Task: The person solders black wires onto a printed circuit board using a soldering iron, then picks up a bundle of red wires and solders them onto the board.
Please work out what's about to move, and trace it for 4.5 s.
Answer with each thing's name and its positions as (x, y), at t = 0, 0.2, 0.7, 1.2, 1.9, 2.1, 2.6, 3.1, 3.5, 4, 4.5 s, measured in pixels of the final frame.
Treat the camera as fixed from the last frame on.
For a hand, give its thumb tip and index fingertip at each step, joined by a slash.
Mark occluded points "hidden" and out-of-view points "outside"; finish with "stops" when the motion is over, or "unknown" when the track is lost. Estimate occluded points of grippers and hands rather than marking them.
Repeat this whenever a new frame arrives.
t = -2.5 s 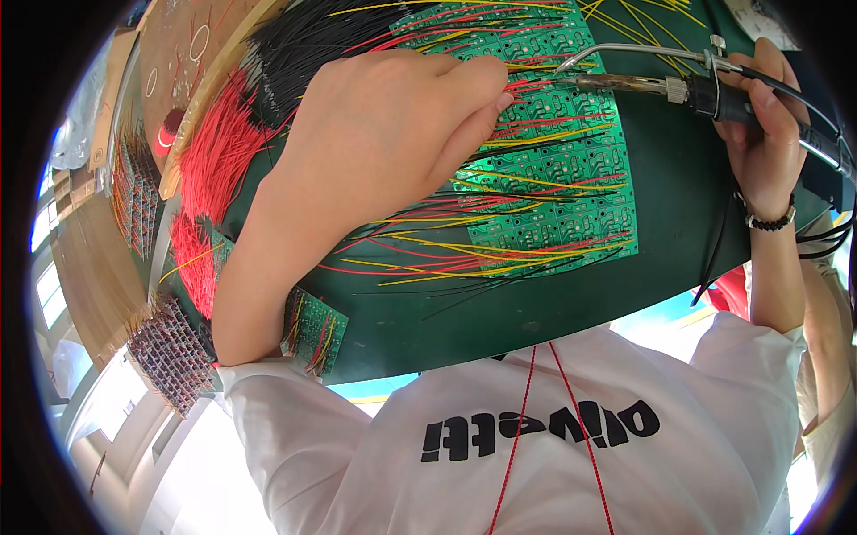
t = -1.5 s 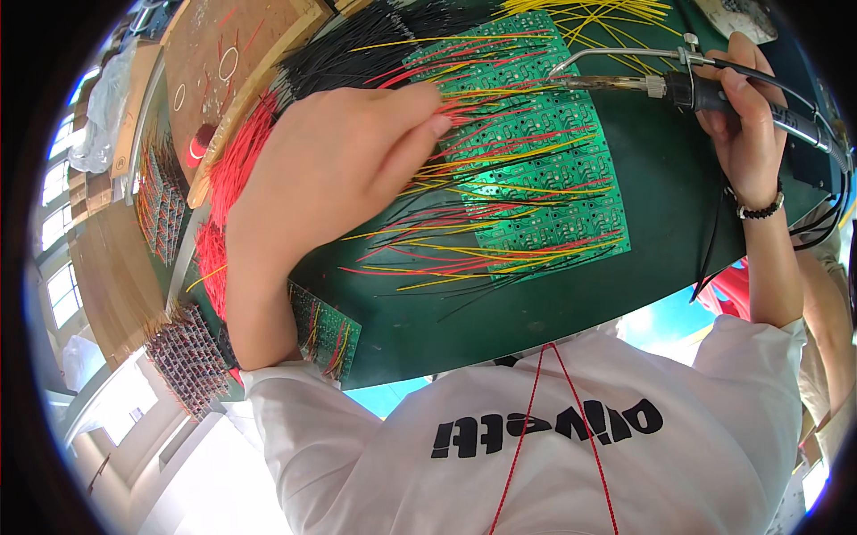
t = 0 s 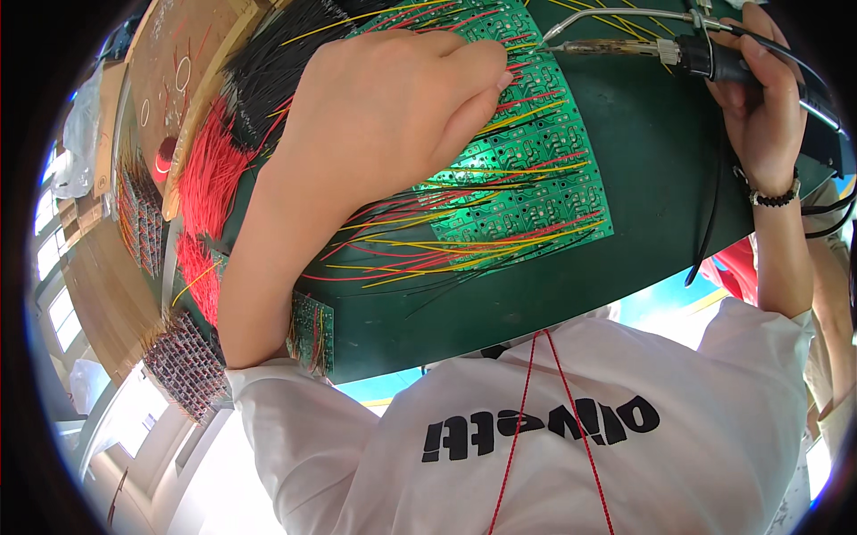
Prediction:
soldering iron with solder feed tube: (691, 55) (688, 57) (683, 59) (698, 49) (727, 62) (703, 55) (459, 131) (466, 172) (424, 220) (673, 127) (665, 225)
small bundle of red wires: (509, 70) (509, 67) (510, 70) (513, 70) (387, 147) (419, 195) (444, 247) (439, 286) (434, 270) (423, 193) (430, 212)
large green circuit board panel with wires: (512, 126) (512, 126) (512, 126) (512, 126) (512, 126) (512, 126) (472, 146) (472, 188) (470, 199) (481, 188) (481, 188)
left hand: (492, 84)/(469, 77) (493, 84)/(467, 76) (492, 84)/(469, 78) (493, 84)/(465, 78) (372, 162)/(370, 144) (397, 204)/(385, 189) (410, 253)/(388, 235) (415, 281)/(394, 275) (412, 267)/(400, 260) (403, 213)/(395, 207) (408, 222)/(397, 220)

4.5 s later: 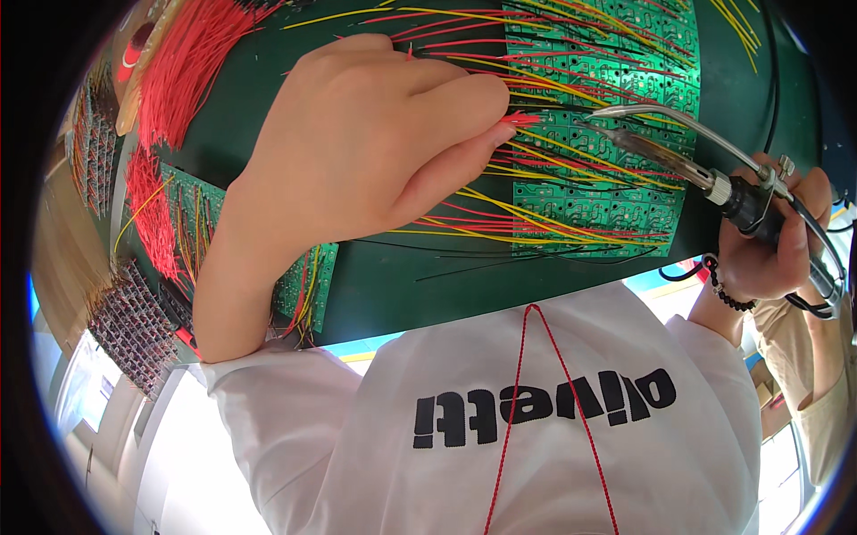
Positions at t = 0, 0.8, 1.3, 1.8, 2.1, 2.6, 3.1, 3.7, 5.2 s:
soldering iron with solder feed tube: (741, 201) (727, 192) (726, 183) (717, 193) (723, 204) (760, 182) (755, 196) (737, 199) (771, 208)
small bundle of red wires: (512, 120) (522, 120) (519, 120) (517, 120) (515, 125) (455, 89) (566, 133) (565, 128) (604, 143)
left hand: (473, 130)/(463, 122) (492, 127)/(481, 121) unknown
right hand: (798, 213)/(788, 210) (784, 212)/(791, 209) (790, 207)/(783, 193) (779, 221)/(776, 208) (791, 240)/(783, 222) (814, 199)/(787, 169) (809, 216)/(785, 185) (795, 209)/(768, 177) (789, 195)/(820, 211)

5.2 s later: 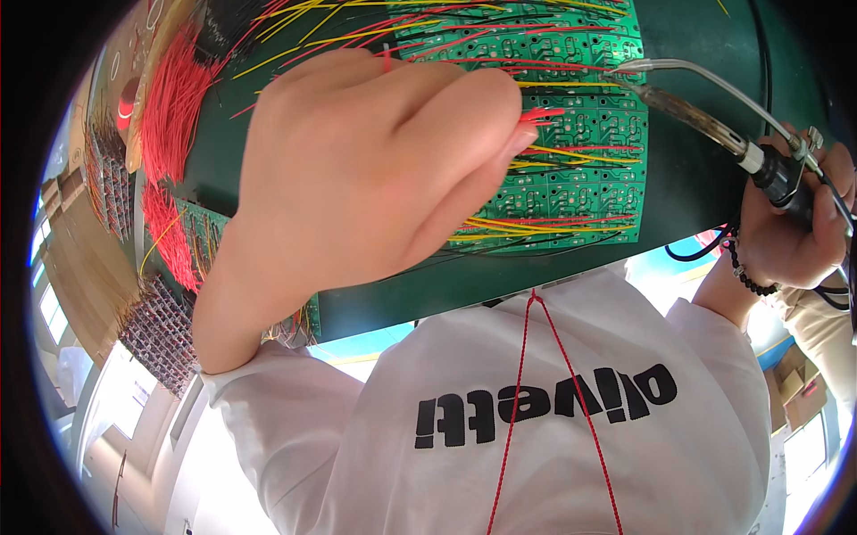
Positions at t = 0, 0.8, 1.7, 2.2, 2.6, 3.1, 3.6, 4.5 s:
soldering iron with solder feed tube: (771, 171) (748, 174) (745, 174) (744, 175) (776, 164) (769, 169) (765, 183) (761, 192)
small bundle of red wires: (526, 119) (547, 102) (554, 100) (560, 98) (521, 92) (586, 110) (603, 133) (613, 125)
left hand: (467, 123)/(459, 115) (499, 109)/(485, 101) (501, 111)/(487, 100) (503, 112)/(491, 98) (493, 108)/(466, 99) (540, 116)/(530, 104) (527, 111)/(546, 93) (528, 109)/(534, 94)
right hand: (792, 153)/(829, 170) (808, 179)/(773, 135) (809, 184)/(771, 142) (802, 202)/(778, 159) (829, 194)/(806, 147) (814, 183)/(805, 154) (795, 172)/(796, 148) (774, 177)/(793, 177)

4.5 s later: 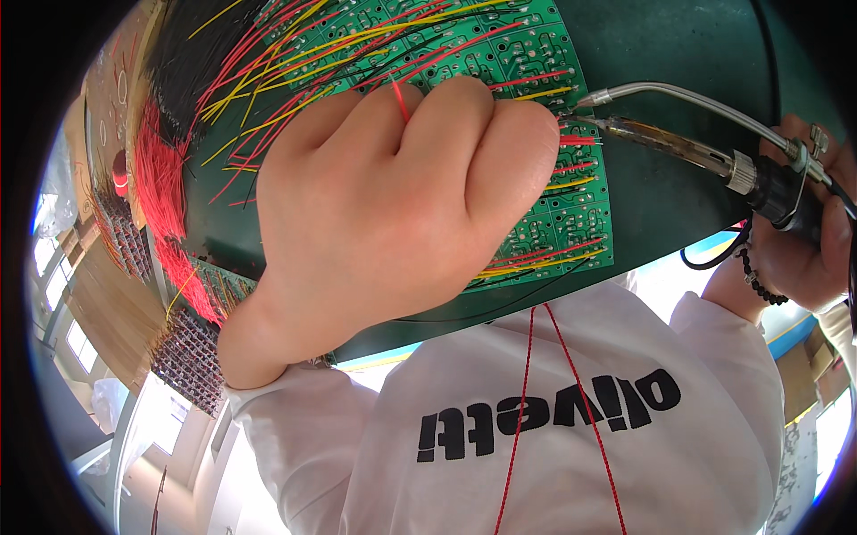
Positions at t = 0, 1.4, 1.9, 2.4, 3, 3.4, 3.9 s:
right hand: (782, 164)/(804, 164) (783, 150)/(800, 150) (792, 155)/(804, 154) (803, 145)/(809, 143) (811, 148)/(810, 147) (807, 149)/(801, 147) (813, 153)/(802, 151)

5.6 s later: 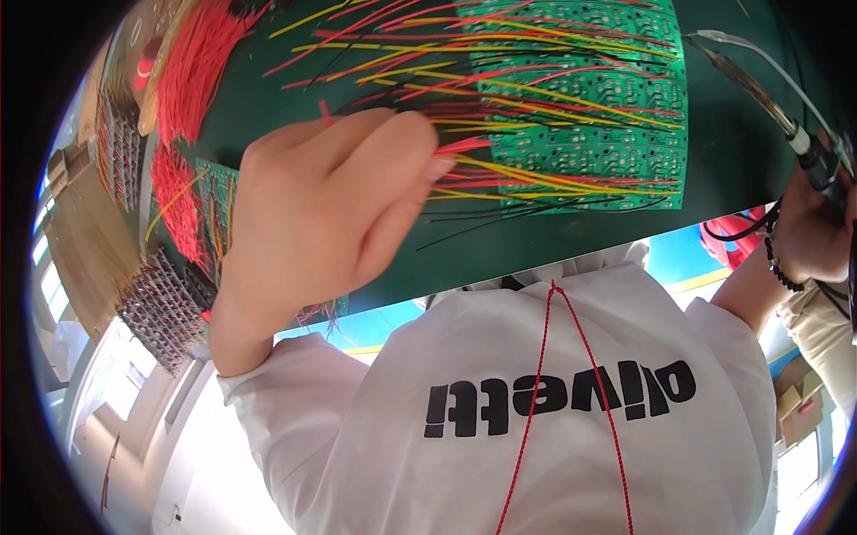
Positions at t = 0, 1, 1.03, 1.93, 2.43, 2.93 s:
soldering iron with solder feed tube: (813, 160) (738, 208) (738, 208) (744, 207) (731, 202) (724, 200)
small bundle of red wires: (446, 150) (507, 162) stops
left hand: (415, 158)/(406, 155) (460, 167)/(448, 169) (462, 167)/(450, 170) (477, 169)/(441, 186) (476, 159)/(431, 187) (472, 160)/(421, 186)

